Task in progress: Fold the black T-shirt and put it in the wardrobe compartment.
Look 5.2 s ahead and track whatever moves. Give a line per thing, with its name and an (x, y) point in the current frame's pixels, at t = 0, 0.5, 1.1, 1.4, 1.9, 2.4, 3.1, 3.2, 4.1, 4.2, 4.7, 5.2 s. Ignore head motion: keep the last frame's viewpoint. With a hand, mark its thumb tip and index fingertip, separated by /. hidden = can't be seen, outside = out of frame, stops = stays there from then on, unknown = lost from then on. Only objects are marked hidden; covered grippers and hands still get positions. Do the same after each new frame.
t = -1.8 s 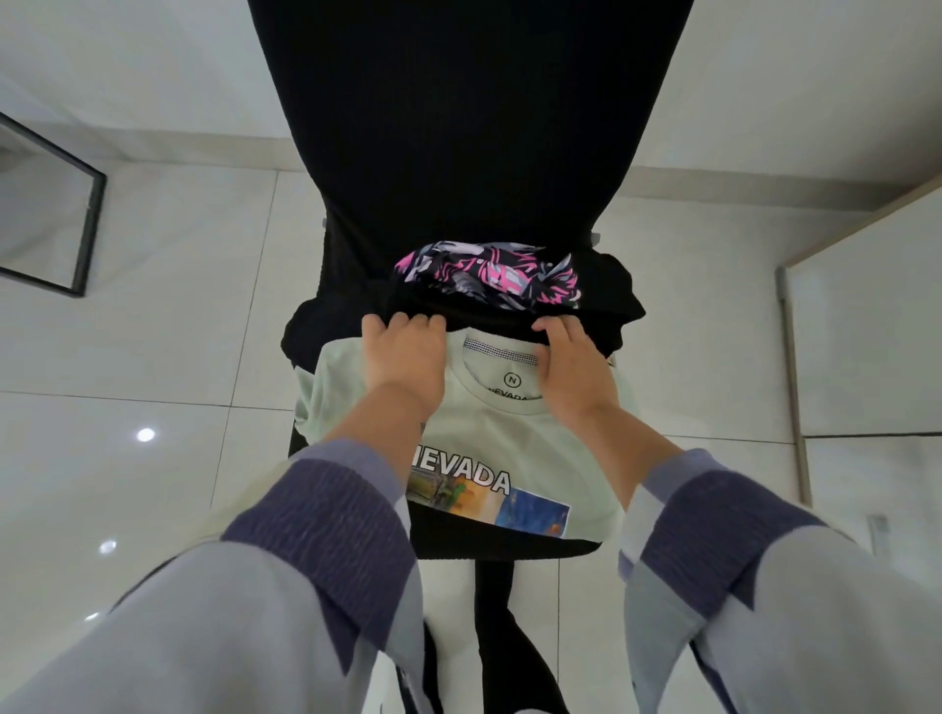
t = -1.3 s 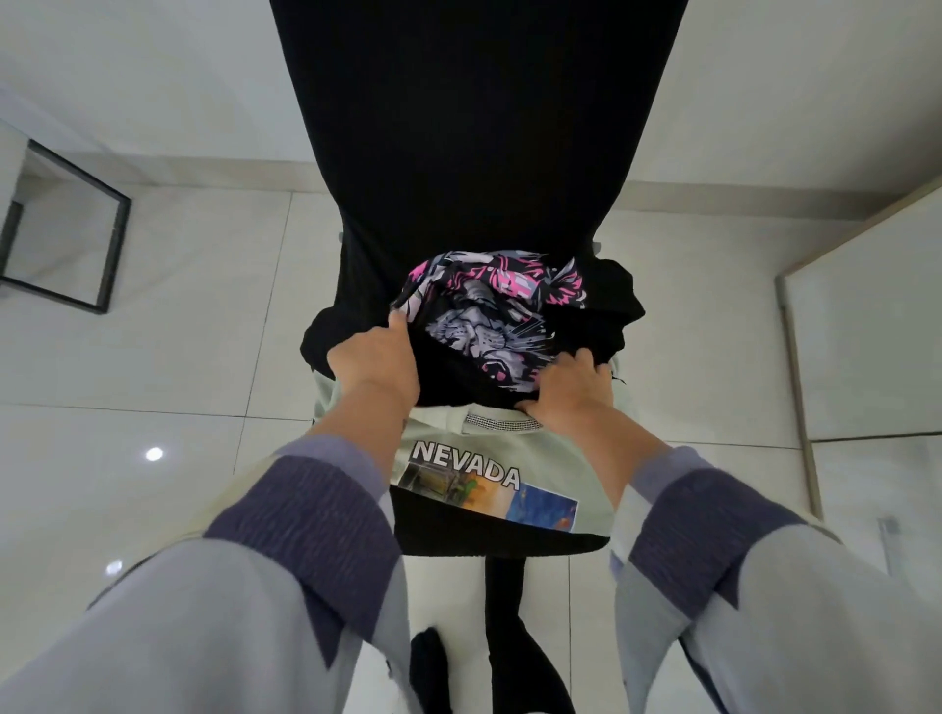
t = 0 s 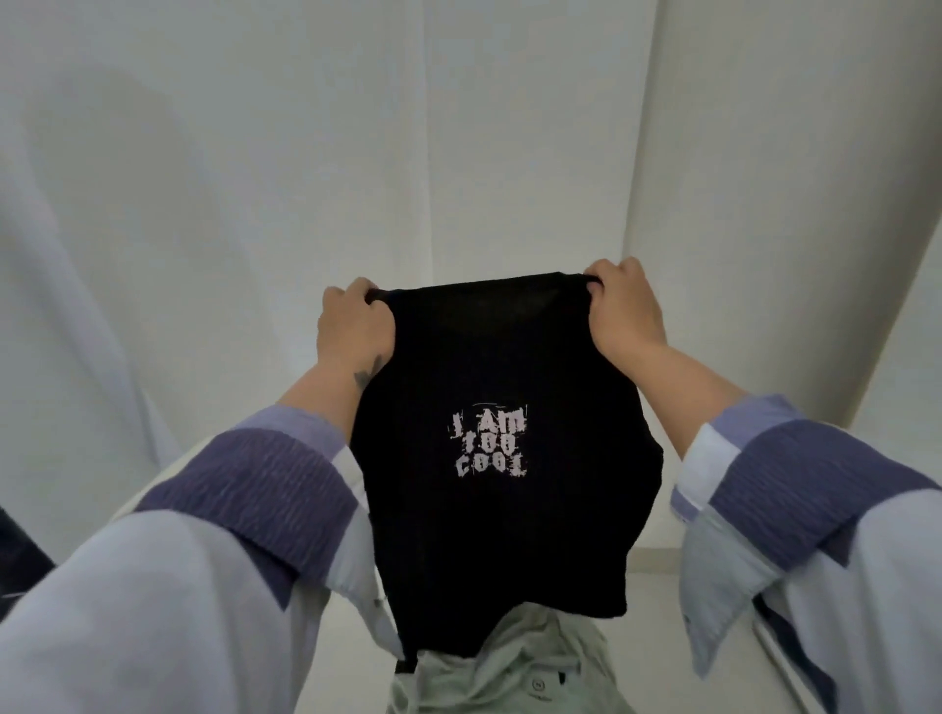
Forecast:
black T-shirt with printed lettering: (497, 456) (501, 522) (564, 552) (589, 580) (618, 627) (573, 628) (503, 567) (497, 536) outside outside outside outside
left hand: (365, 303)/(374, 293) (370, 355)/(375, 350) (383, 336)/(410, 336) (413, 306)/(444, 311) (513, 292)/(485, 293) (440, 347)/(450, 332) (450, 365)/(447, 361) (456, 346)/(453, 341) (489, 706)/(471, 689) outside (461, 708)/(451, 701) (458, 645)/(447, 636)
right hand: (598, 280)/(586, 277) (661, 339)/(645, 336) (736, 290)/(719, 287) (795, 288)/(778, 289) (819, 314)/(779, 304) (721, 305)/(649, 336) (586, 344)/(554, 361) (583, 328)/(551, 343) (634, 708)/outside outside outside (566, 644)/(572, 649)

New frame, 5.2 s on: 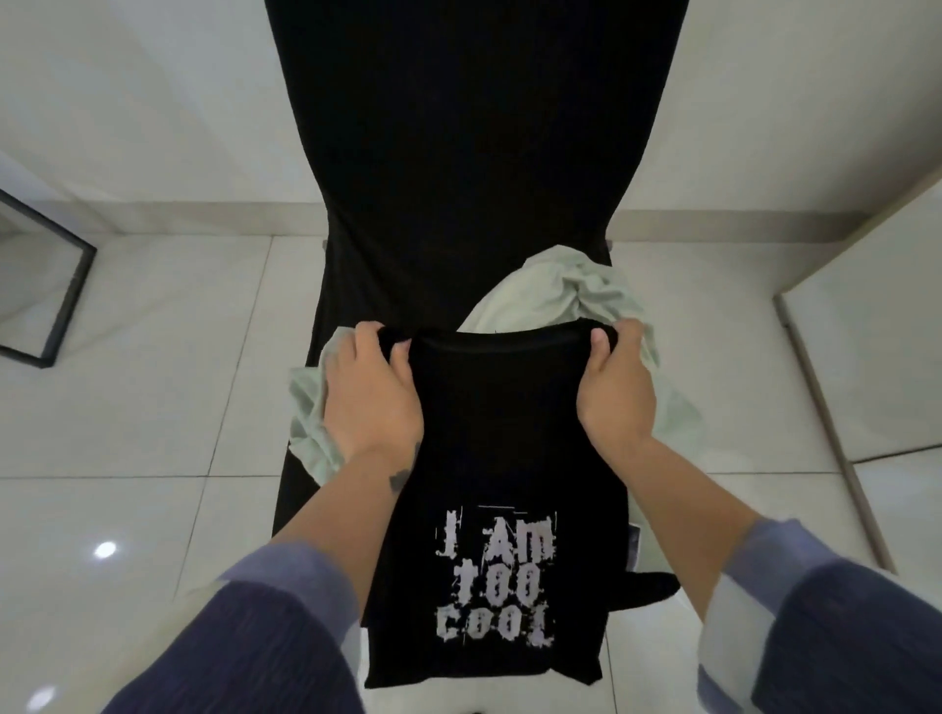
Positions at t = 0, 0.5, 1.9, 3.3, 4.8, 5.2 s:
black T-shirt with printed lettering: (497, 508) (490, 489) hidden hidden hidden hidden
right hand: (606, 325)/(610, 331) (488, 347)/(498, 327) unknown

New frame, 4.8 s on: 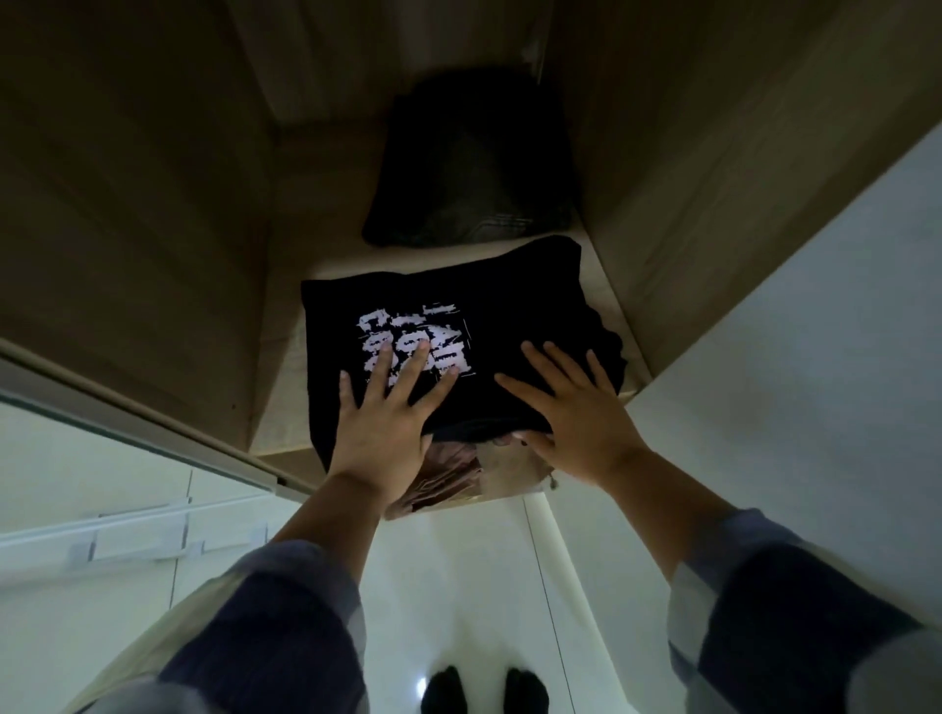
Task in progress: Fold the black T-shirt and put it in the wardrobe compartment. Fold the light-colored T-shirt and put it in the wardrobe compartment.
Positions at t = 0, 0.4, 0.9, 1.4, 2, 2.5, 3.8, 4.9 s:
black T-shirt with printed lettering: (464, 346) (461, 344) (453, 316) (444, 315) (439, 322) (416, 487) hidden hidden
left hand: (433, 427)/(454, 359) (445, 427)/(457, 363) (367, 389)/(434, 331) (345, 399)/(411, 326) (368, 461)/(387, 369) outside unknown
right hand: (513, 432)/(503, 378) (534, 401)/(510, 376) (555, 361)/(523, 342) (579, 380)/(547, 355) (547, 416)/(529, 360) (324, 694)/(281, 575) unknown

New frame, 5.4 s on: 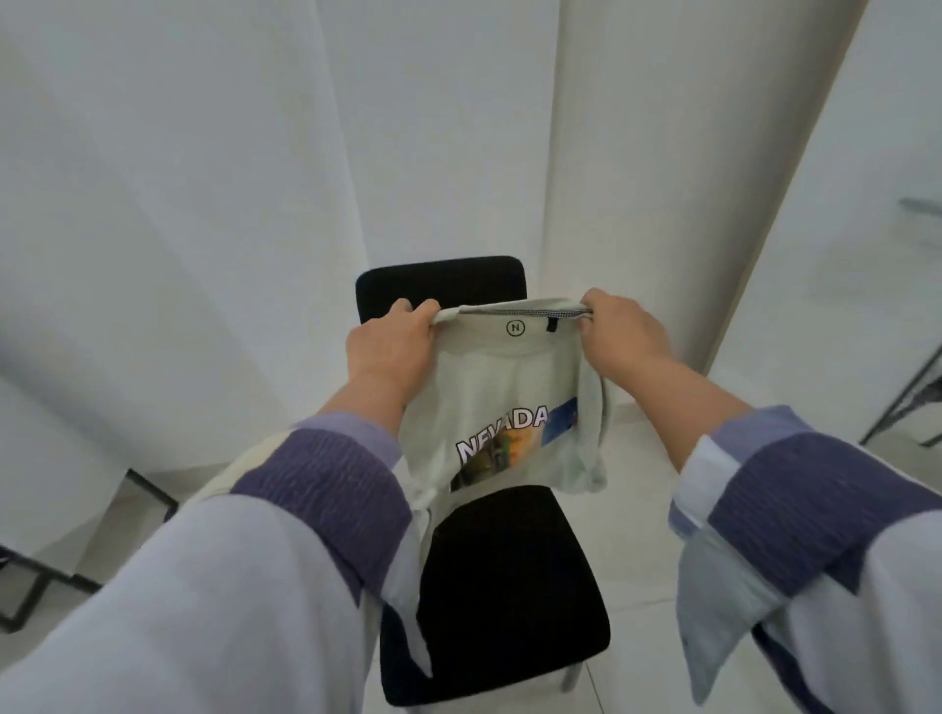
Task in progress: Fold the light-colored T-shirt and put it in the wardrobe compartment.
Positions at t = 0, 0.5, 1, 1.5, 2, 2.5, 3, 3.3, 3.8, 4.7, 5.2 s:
light green Nevada T-shirt: (503, 405) (472, 419) (457, 410) (462, 333) (438, 329) (427, 341) (443, 358) (431, 358) (450, 327) (490, 611) (483, 612)
left hand: (423, 318)/(431, 311) (373, 226)/(368, 264) (280, 203)/(306, 189) (252, 77)/(271, 74) outside outside (313, 73)/(354, 87) (357, 146)/(373, 147) (389, 208)/(405, 203) (448, 569)/(442, 561) (429, 501)/(416, 505)
right hand: (591, 311)/(587, 312) (546, 257)/(574, 262) (574, 201)/(571, 208) (618, 42)/(594, 39) (634, 65)/(620, 69) (565, 46)/(552, 14) (538, 69)/(481, 71) (496, 122)/(463, 128) (504, 182)/(470, 189) (545, 548)/(536, 543) (523, 492)/(515, 491)

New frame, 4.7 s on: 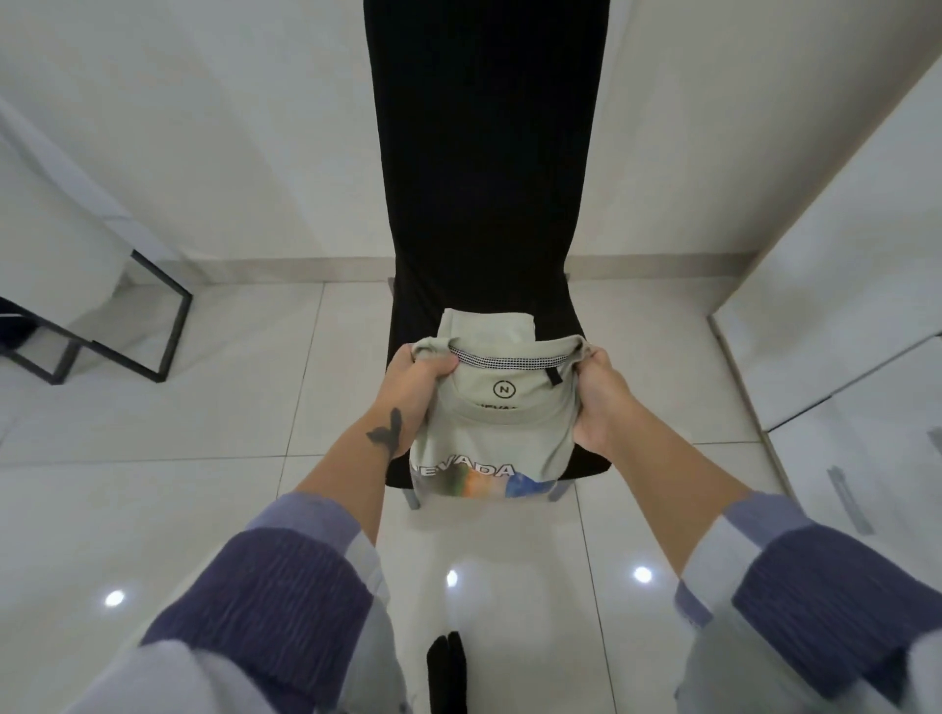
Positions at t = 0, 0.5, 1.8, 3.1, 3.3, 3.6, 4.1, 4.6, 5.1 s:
light green Nevada T-shirt: (495, 420) (482, 407) (491, 413) outside hidden hidden hidden outside outside
left hand: (453, 360)/(447, 352) (440, 305)/(426, 308) (445, 314)/(430, 322) outside/(889, 83) outside unknown
right hand: (572, 358)/(564, 350) (549, 310)/(540, 309) (469, 314)/(484, 315) unknown

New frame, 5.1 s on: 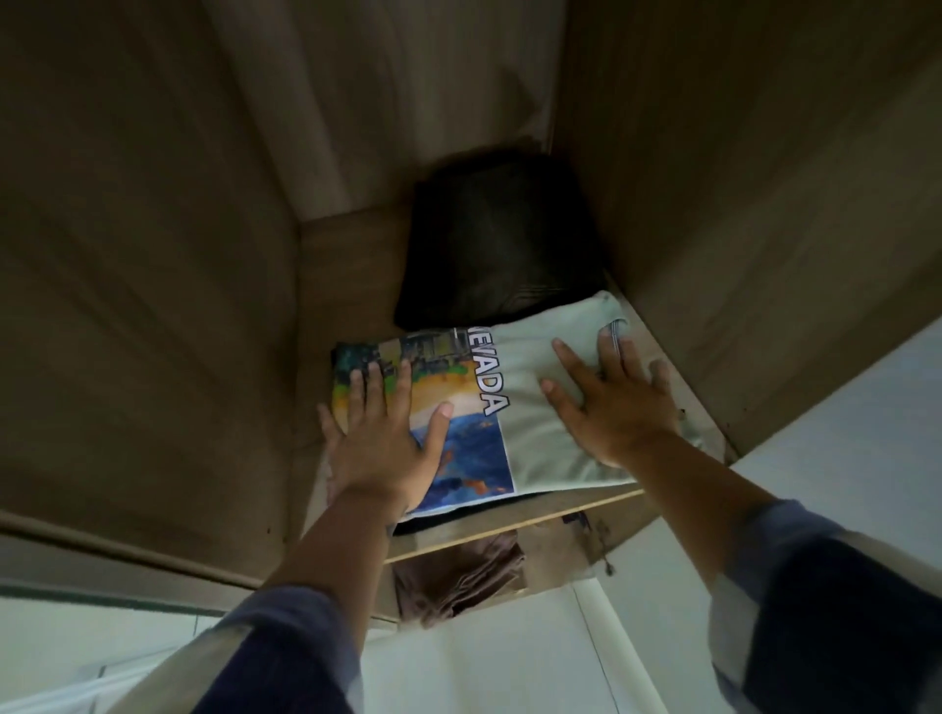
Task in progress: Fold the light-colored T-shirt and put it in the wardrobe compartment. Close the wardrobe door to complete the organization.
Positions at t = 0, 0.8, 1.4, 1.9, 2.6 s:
white wardrobe door: (868, 449) (868, 449) (868, 449) hidden outside

